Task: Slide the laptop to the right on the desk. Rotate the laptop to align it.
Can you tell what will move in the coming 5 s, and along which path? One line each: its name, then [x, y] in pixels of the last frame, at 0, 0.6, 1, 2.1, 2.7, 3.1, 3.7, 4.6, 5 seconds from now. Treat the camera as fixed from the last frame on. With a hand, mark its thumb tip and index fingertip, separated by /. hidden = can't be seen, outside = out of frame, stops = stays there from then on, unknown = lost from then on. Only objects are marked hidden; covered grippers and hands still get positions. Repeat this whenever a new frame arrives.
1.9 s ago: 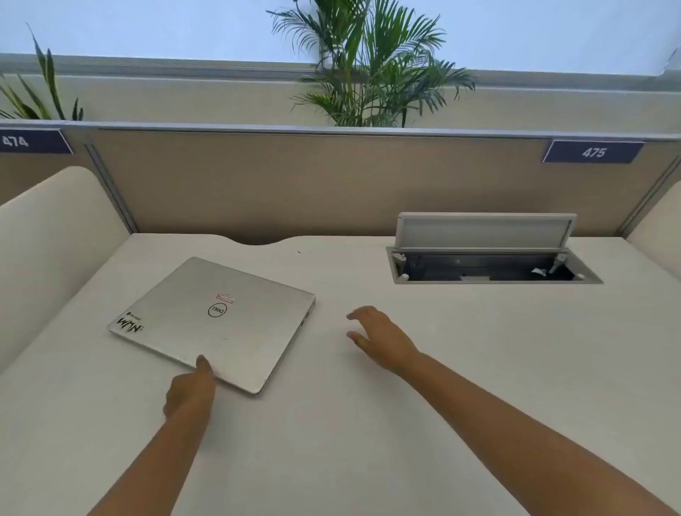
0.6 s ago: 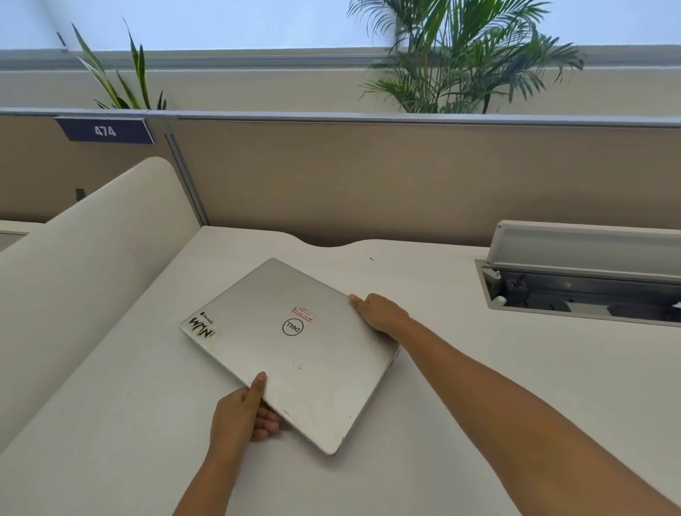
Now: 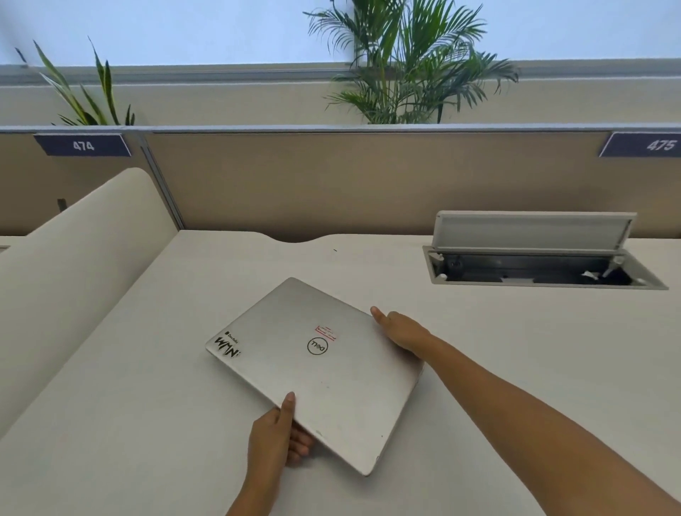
silver Dell laptop: [316, 355] [362, 411] [369, 427] [370, 436] [371, 441] [374, 444] [373, 437] [368, 432] [371, 424]
left hand: [290, 392]/[300, 429] [343, 465]/[349, 507] [350, 482]/outside [351, 490]/outside [357, 493]/outside [355, 496]/outside [287, 387]/[277, 377] [301, 375]/[270, 378] [299, 374]/[272, 380]
right hand: [371, 307]/[385, 335] [424, 350]/[437, 378] [437, 354]/[440, 374] [428, 367]/[446, 394] [424, 383]/[458, 398] [464, 396]/[465, 388] [485, 467]/[510, 495] [452, 451]/[490, 471] [458, 431]/[488, 455]

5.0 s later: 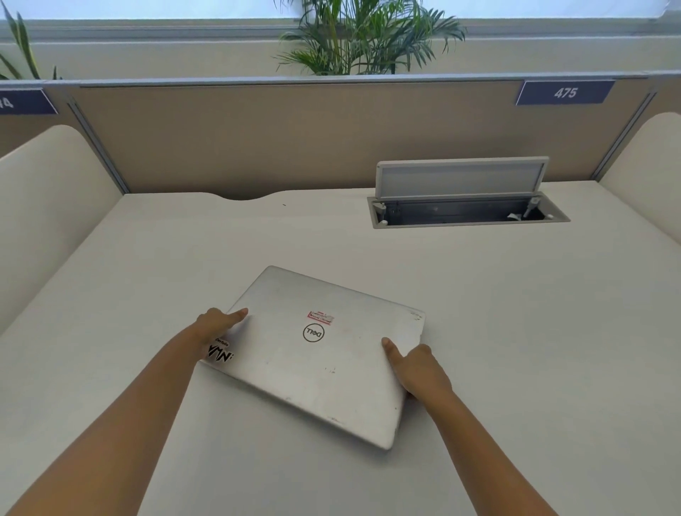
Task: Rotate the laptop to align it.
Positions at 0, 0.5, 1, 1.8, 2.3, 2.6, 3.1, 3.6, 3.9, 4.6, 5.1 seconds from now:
silver Dell laptop: [312, 342] [316, 349] [324, 355] [326, 350] [328, 351] [346, 348] stops
left hand: [249, 309]/[226, 320] [233, 314]/[225, 337] [223, 332]/[216, 366] [224, 345]/[209, 380] [225, 345]/[211, 382] [245, 339]/[232, 374] [251, 339]/[241, 373] [249, 342]/[241, 375] [247, 344]/[244, 375] stops
right hand: [385, 338]/[412, 358] [394, 335]/[415, 353] [399, 324]/[414, 339] [399, 309]/[410, 316] [408, 309]/[413, 321] [427, 308]/[430, 323] [442, 313]/[448, 337] [442, 309]/[450, 335] [441, 307]/[440, 330] [443, 304]/[444, 322] [442, 304]/[444, 321]

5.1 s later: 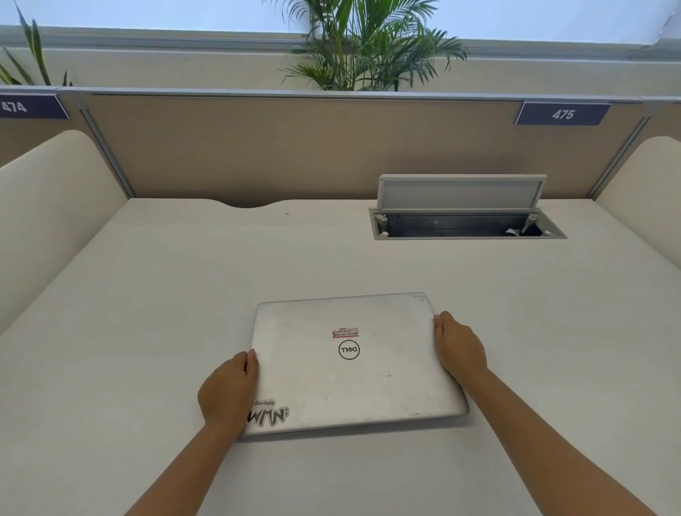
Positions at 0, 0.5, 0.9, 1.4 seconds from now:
left hand: [245, 352]/[243, 383] [244, 352]/[245, 383] [244, 351]/[245, 381] [277, 355]/[259, 361]
right hand: [440, 317]/[443, 334] [441, 320]/[445, 335] [439, 319]/[445, 333] [424, 329]/[431, 322]

